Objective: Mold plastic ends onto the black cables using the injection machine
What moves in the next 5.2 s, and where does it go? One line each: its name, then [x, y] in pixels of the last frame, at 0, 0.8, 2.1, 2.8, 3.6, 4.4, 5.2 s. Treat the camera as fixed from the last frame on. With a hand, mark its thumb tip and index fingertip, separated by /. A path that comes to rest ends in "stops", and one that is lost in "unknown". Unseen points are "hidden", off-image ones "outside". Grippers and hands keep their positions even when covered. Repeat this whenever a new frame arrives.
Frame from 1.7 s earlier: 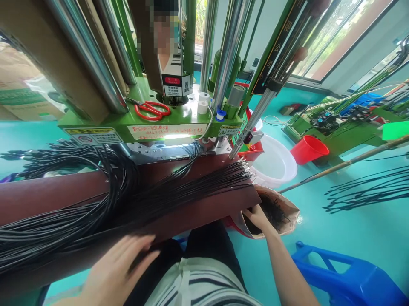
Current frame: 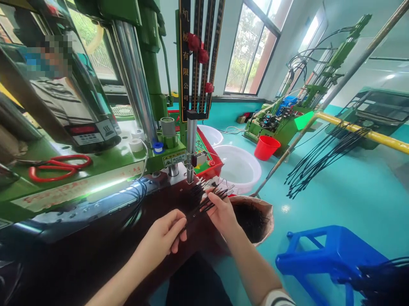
bunch of black cables with metal plugs: [197, 212] [195, 212] [174, 264] [112, 254] [119, 243] [142, 246] [145, 259]
left hand: [187, 217]/[185, 227] [184, 219]/[185, 224] [182, 242]/[188, 251] [126, 235]/[132, 243] [130, 230]/[133, 236] [145, 217]/[147, 229] [152, 221]/[155, 229]
right hand: [209, 194]/[208, 191] [214, 189]/[221, 192] [175, 225]/[161, 222] [183, 214]/[179, 217] [195, 202]/[194, 204] [167, 237]/[155, 251] [174, 210]/[176, 205]

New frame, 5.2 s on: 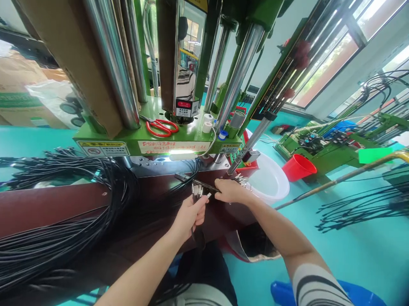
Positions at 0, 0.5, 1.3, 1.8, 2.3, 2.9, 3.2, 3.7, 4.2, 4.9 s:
bunch of black cables with metal plugs: [198, 221] [201, 237] [207, 239] [207, 232] [205, 234] [203, 236] [202, 237] [201, 233] [201, 233] [197, 228]
metal plug holder bar: [206, 185] [215, 193] [218, 184] [221, 185] [218, 184] [217, 186] [214, 186] [214, 186] stops
left hand: [209, 195]/[205, 202] [215, 204]/[210, 211] [228, 208]/[220, 212] [224, 202]/[216, 206] [219, 198]/[215, 204] [217, 199]/[213, 205] [216, 198]/[212, 205] [212, 193]/[209, 202] [210, 193]/[206, 203] [205, 189]/[201, 196]
right hand: [217, 193]/[217, 189] [226, 204]/[222, 204] [227, 205]/[224, 194] [230, 202]/[226, 193] [227, 204]/[224, 194] [229, 205]/[225, 195] [225, 208]/[222, 196] stops

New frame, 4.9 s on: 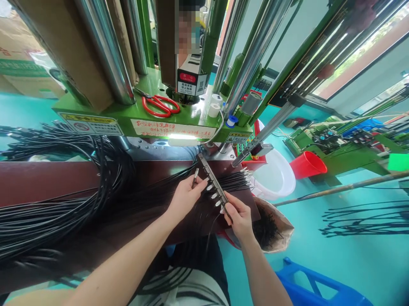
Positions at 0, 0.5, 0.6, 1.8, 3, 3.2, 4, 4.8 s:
bunch of black cables with metal plugs: [194, 223] [192, 223] [192, 222] [194, 225] [204, 201] [201, 196] stops
bunch of black cables with molded ends: [187, 170] [187, 170] [187, 170] [187, 170] [187, 170] [187, 170] [187, 170] [195, 153]
metal plug holder bar: [213, 179] [208, 182] [210, 182] [206, 187] [197, 169] [200, 168] [200, 168] [203, 168]
left hand: [207, 181]/[201, 188] [203, 182]/[196, 189] [199, 177]/[197, 183] [200, 180]/[192, 190] [180, 176]/[179, 179] [180, 168]/[180, 170] [175, 167]/[176, 171] [191, 146]/[193, 143]
right hand: [227, 203]/[224, 192] [222, 207]/[220, 195] [225, 205]/[222, 193] [220, 211]/[217, 197] [212, 167]/[204, 165] [209, 149]/[202, 148] [198, 140]/[197, 140] [224, 165]/[219, 158]

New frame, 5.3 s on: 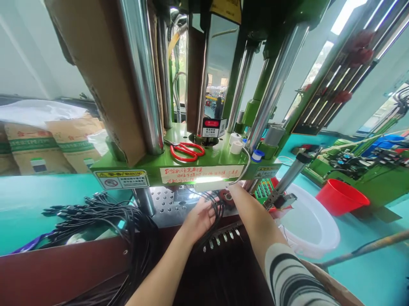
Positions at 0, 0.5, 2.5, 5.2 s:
bunch of black cables with metal plugs: [225, 263] [225, 263] [228, 289] [203, 223]
bunch of black cables with molded ends: [216, 207] [224, 214] [115, 219] hidden
metal plug holder bar: [220, 230] [220, 230] [211, 232] [200, 189]
left hand: [214, 202]/[212, 191] [215, 200]/[225, 202] [102, 209]/[100, 226] [191, 190]/[188, 185]

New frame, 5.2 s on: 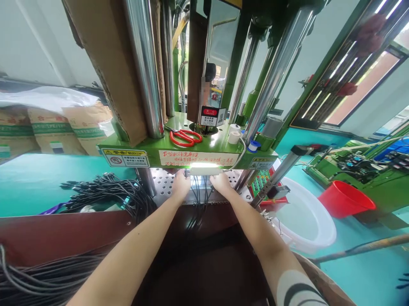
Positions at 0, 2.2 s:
left hand: [190, 177]/[188, 172] [199, 176]/[202, 178]

